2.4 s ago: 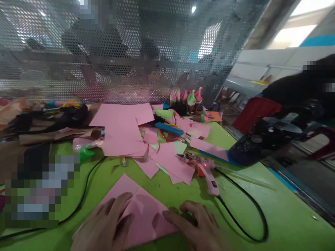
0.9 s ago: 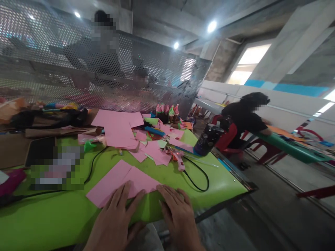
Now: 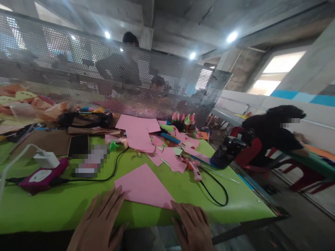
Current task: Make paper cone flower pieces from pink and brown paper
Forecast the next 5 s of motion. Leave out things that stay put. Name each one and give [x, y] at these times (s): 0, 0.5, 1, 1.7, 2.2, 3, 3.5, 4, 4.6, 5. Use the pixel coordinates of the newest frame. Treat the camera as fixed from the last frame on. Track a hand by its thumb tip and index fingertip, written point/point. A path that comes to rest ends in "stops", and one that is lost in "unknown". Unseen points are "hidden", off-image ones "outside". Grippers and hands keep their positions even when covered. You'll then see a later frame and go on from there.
pink folded paper sheet: [144, 187] [148, 194] [140, 205] [157, 190] [159, 206] [146, 201] [146, 202] [145, 199] [142, 190] [142, 188]
left hand: [122, 219]/[129, 192] [128, 217]/[137, 194] [130, 210]/[144, 207] [120, 190]/[130, 169] [133, 208]/[154, 205] [123, 216]/[145, 202] [119, 221]/[141, 203] [120, 219]/[136, 205] [121, 218]/[133, 206] [120, 217]/[134, 201]
right hand: [177, 217]/[172, 202] [172, 226]/[162, 223] outside/[144, 233] [174, 197]/[164, 190] [172, 217]/[164, 199] [178, 210]/[163, 205] [177, 208]/[160, 197] [175, 201]/[163, 197] [164, 187]/[162, 190] [164, 187]/[168, 194]

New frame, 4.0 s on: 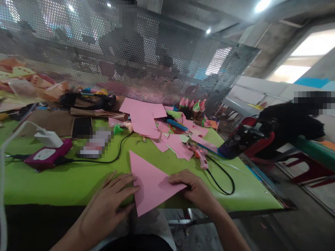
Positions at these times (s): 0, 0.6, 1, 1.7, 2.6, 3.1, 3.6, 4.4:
pink folded paper sheet: [150, 183] [147, 175] [148, 173] [148, 173] [149, 173] [150, 173] [153, 171] hidden
blue utility knife: [177, 125] [177, 125] [177, 125] [177, 125] [177, 125] [177, 125] [177, 125] [183, 120]
left hand: [126, 200]/[141, 189] [126, 199]/[138, 190] [125, 199]/[139, 185] [137, 203]/[144, 187] [158, 211]/[164, 185] [132, 207]/[148, 188] [143, 186]/[157, 171] unknown
right hand: [181, 188]/[169, 183] [170, 173]/[168, 176] [169, 173]/[174, 180] [169, 174]/[170, 177] [176, 195]/[168, 181] [173, 200]/[166, 183] [176, 175]/[172, 165] [185, 122]/[186, 118]

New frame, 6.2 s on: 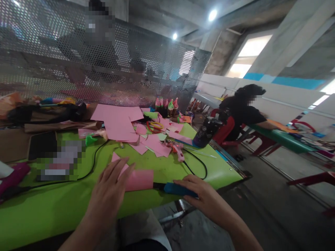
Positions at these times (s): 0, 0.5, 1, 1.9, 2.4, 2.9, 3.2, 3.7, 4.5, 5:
blue utility knife: [176, 189] [176, 189] [176, 190] [176, 194] [178, 194] [174, 193] [172, 194] [170, 195] [166, 197] [167, 195]
left hand: [122, 179]/[135, 166] [135, 189]/[145, 171] [132, 191]/[147, 182] [142, 203]/[151, 182] [143, 203]/[151, 182] [143, 204]/[151, 182] [143, 204]/[151, 181] [139, 191]/[148, 177] [144, 199]/[148, 178] [130, 186]/[140, 174]
right hand: [186, 194]/[173, 183] [184, 194]/[172, 182] [184, 195]/[171, 182] [180, 209]/[171, 188] [183, 202]/[172, 187] [180, 201]/[170, 187] [179, 204]/[167, 188] [177, 203]/[165, 188] [172, 206]/[160, 190] [174, 202]/[162, 188]

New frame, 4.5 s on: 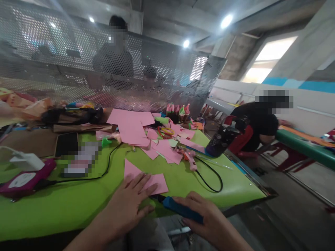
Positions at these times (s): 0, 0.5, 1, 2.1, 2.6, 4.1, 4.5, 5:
pink folded paper sheet: [139, 179] [140, 179] [140, 179] [138, 180] [142, 181] [142, 162] [147, 171] [143, 173]
blue utility knife: [178, 208] [179, 205] [166, 209] [155, 220] [162, 134] [152, 134] stops
pink rectangular paper strip: hidden hidden hidden [148, 186] [148, 187] [154, 146] stops
left hand: [156, 207]/[159, 185] [142, 191]/[151, 180] [142, 191]/[152, 180] [137, 188]/[148, 176] [140, 190]/[147, 169] [136, 163]/[136, 155] [133, 177]/[138, 169] [132, 176]/[130, 165]
right hand: [184, 218]/[172, 199] [186, 214]/[173, 198] [175, 220]/[160, 201] [166, 229]/[151, 209] [164, 140]/[161, 130] [147, 161]/[156, 168] [157, 159]/[163, 169] [165, 178]/[156, 167]

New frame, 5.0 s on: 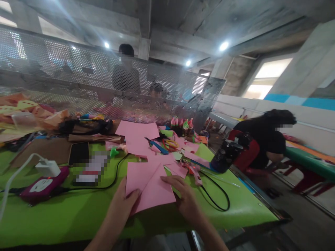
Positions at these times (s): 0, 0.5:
pink folded paper sheet: [149, 185] [147, 202]
left hand: [138, 187]/[136, 177] [129, 207]/[146, 190]
right hand: [170, 191]/[161, 180] [166, 205]/[157, 206]

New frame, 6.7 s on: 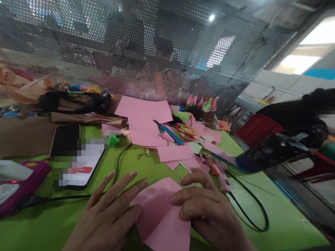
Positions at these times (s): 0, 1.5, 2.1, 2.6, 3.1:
pink folded paper sheet: [163, 213] [166, 197] [166, 194] stops
left hand: [130, 208]/[141, 212] [148, 196]/[149, 197] [147, 185]/[149, 173] [144, 185]/[148, 174] [144, 186]/[149, 176]
right hand: [182, 205]/[182, 218] [190, 201]/[193, 211] [190, 199]/[181, 198] [188, 197]/[180, 194] [188, 195]/[179, 192]

